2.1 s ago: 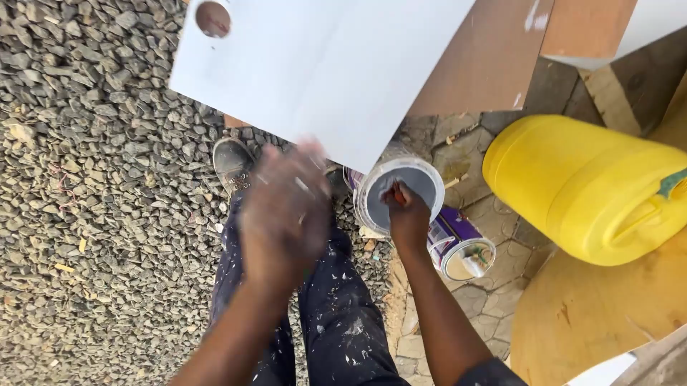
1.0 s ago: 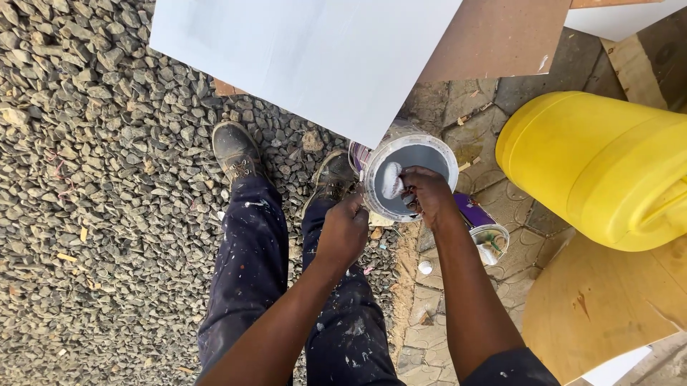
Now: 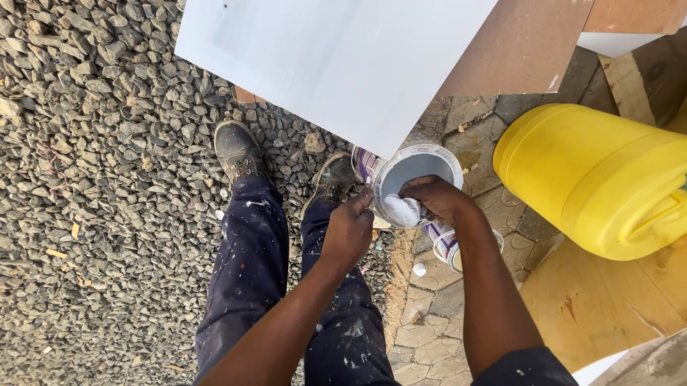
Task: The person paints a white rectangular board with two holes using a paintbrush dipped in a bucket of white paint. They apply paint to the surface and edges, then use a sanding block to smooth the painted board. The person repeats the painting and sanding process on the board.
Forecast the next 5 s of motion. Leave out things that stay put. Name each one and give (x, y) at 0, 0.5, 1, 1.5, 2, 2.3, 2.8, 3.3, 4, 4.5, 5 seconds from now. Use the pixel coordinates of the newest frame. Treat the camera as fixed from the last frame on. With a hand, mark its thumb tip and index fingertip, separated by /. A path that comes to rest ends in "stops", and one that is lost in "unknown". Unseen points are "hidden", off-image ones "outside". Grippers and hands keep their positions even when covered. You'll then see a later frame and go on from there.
white paint pad with orange cloth grip: (403, 209) (409, 208) (433, 54) outside outside outside outside (270, 123) (230, 160) (373, 217) (401, 168)
left hand: (365, 212)/(368, 187) (361, 213)/(370, 190) outside (247, 5)/outside outside outside outside outside outside (227, 2)/outside (372, 245)/(370, 222)
right hand: (404, 192)/(402, 197) (412, 193)/(406, 197) (440, 60)/(444, 35) outside outside outside outside (292, 130)/(260, 101) (236, 171)/(227, 154) (380, 220)/(378, 202) (402, 167)/(407, 158)

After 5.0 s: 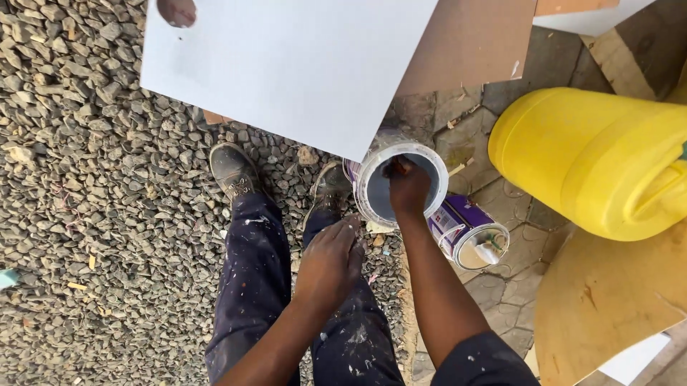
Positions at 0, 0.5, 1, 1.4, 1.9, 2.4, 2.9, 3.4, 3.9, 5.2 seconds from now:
white paint pad with orange cloth grip: (393, 168) (393, 165) (381, 183) (392, 199) (383, 197) (440, 163) outside (182, 10) (162, 14) outside
left hand: (363, 245)/(360, 222) (363, 233)/(360, 212) (363, 228)/(363, 200) (354, 223)/(353, 197) (357, 214)/(358, 195) (279, 202)/(301, 191) outside outside outside outside
right hand: (394, 167)/(398, 158) (392, 167)/(394, 161) (387, 191)/(388, 183) (393, 190)/(386, 184) (388, 184)/(385, 186) (445, 141)/(426, 141) outside (197, 15)/outside (161, 21)/(154, 15) outside

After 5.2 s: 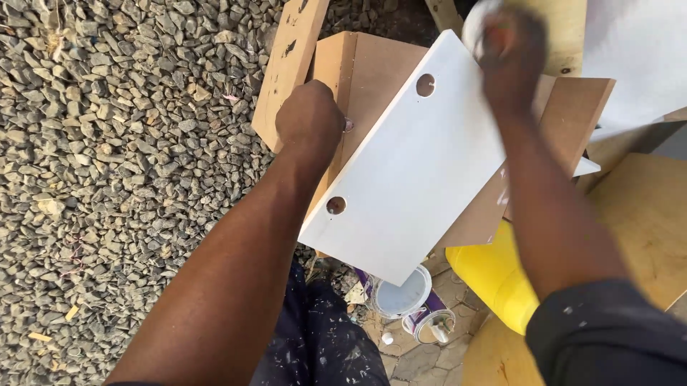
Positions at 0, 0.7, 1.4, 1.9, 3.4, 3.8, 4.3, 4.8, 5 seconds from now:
white paint pad with orange cloth grip: (485, 30) (301, 297) (346, 255) (332, 247) (555, 283) (538, 276) (531, 285) (533, 289) (541, 266)
left hand: (343, 129)/(329, 123) (345, 131)/(333, 125) (340, 134)/(340, 124) (335, 131)/(340, 120) (454, 330)/(448, 315) (472, 330)/(467, 314) (474, 328)/(467, 311) (464, 330)/(458, 314) (454, 326)/(449, 307)
right hand: (494, 35)/(491, 20) (303, 290)/(301, 288) (344, 250)/(345, 213) (341, 236)/(328, 219) (573, 287)/(560, 253) (541, 269)/(554, 233) (532, 278)/(546, 239) (537, 286)/(546, 246) (544, 266)/(551, 222)

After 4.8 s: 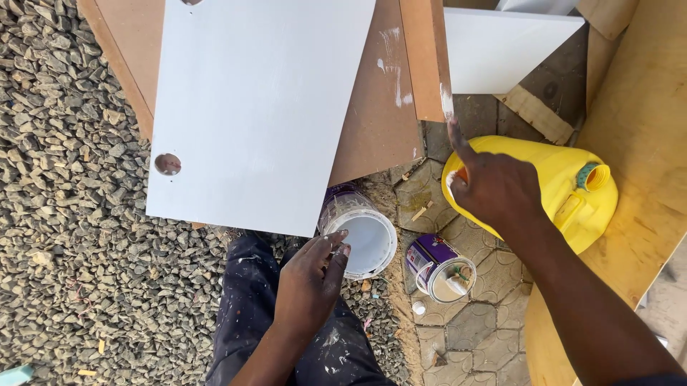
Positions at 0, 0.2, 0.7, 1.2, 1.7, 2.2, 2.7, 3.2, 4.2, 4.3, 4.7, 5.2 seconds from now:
white paint pad with orange cloth grip: (455, 181) (450, 148) (386, 148) outside (134, 47) (266, 223) (351, 250) (315, 296) (367, 300) (377, 289) (359, 233) (357, 191)
left hand: (345, 251)/(344, 236) (326, 249)/(326, 230) (221, 230)/(225, 211) (151, 180)/(151, 213) (54, 195)/(71, 178) (137, 150)/(135, 151) (160, 169)/(167, 166) (151, 177)/(171, 175) (175, 195)/(182, 197) (183, 188)/(181, 202) (112, 197)/(132, 204) (156, 210)/(171, 238)
right hand: (456, 174)/(453, 121) (455, 146)/(441, 85) (397, 147)/(399, 131) outside (155, 53)/(161, 57) (288, 227)/(291, 251) (368, 258)/(372, 281) (335, 296)/(323, 305) (362, 313)/(361, 298) (372, 305)/(370, 290) (373, 240)/(368, 242) (349, 207)/(357, 194)

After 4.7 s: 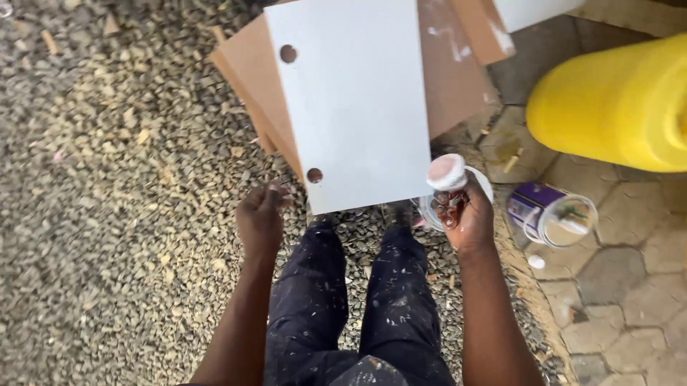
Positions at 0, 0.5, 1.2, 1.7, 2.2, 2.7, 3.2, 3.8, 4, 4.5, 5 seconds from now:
white rectangular board with two holes: (354, 105) (354, 105) (354, 105) (354, 105) (350, 105) (377, 120) (381, 138) (370, 204) (397, 239) outside outside
white paint pad with orange cloth grip: (447, 175) (436, 140) (470, 77) (468, 84) stops
left hand: (273, 186)/(283, 190) (301, 187)/(312, 206) (334, 86)/(336, 106) (296, 46)/(272, 60) (288, 62)/(277, 66) outside/(264, 9) outside/(307, 31) (245, 103)/(276, 147) (232, 122)/(286, 175) outside outside
right hand: (461, 178)/(458, 182) (433, 156)/(437, 144) (466, 85)/(474, 86) (444, 210)/(420, 208) (428, 207)/(396, 188) (473, 207)/(437, 180) (484, 226)/(442, 200) (533, 264)/(468, 247) (601, 339)/(510, 296) outside outside

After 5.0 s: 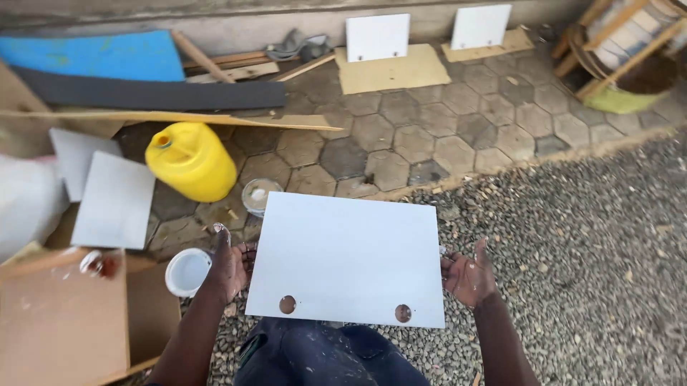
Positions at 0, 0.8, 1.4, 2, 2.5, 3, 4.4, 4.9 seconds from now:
white rectangular board with two holes: (347, 261) (384, 150) (481, 77) outside outside outside outside outside
left hand: (218, 229)/(261, 247) (276, 118)/(305, 144) (377, 65)/(389, 89) outside/(462, 6) outside outside outside outside
right hand: (486, 240)/(449, 256) (515, 162)/(479, 173) (591, 79)/(558, 96) (636, 25)/(601, 40) (668, 7)/(638, 17) outside outside outside

